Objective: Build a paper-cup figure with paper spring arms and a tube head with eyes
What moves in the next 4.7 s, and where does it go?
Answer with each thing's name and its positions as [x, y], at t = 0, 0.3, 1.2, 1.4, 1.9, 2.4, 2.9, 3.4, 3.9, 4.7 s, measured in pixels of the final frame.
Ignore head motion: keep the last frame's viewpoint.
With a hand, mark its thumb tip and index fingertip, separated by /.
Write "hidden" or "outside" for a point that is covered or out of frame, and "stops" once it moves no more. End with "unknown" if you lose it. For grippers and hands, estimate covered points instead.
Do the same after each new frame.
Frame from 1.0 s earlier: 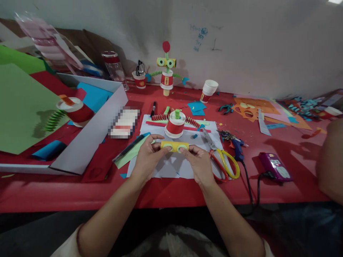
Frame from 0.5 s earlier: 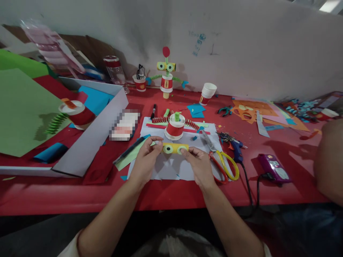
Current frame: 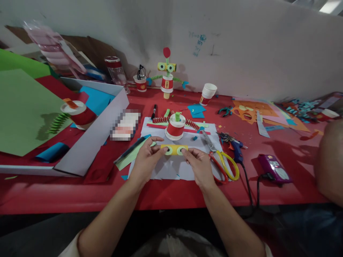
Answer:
yellow paper tube with eyes: [175, 150] [174, 149] [174, 148] [175, 149] [174, 148] [165, 141] [163, 148] [168, 151] [168, 154] [167, 155]
blue hot glue gun: [234, 146] [234, 146] [234, 146] [234, 146] [234, 146] [236, 145] [251, 141] [218, 168] [212, 172] [203, 178]
left hand: [170, 147]/[162, 141] [171, 148]/[162, 140] [167, 146]/[165, 141] [168, 146]/[166, 141] [172, 156]/[166, 143] [156, 144]/[152, 141] [156, 161]/[149, 156] [160, 164]/[153, 157] [164, 164]/[151, 160] [161, 164]/[148, 160]
right hand: [182, 149]/[182, 153] [182, 149]/[182, 155] [186, 148]/[184, 152] [183, 148]/[183, 154] [190, 149]/[188, 148] [235, 153]/[237, 150] [245, 152]/[245, 153] [212, 179]/[206, 177] unknown

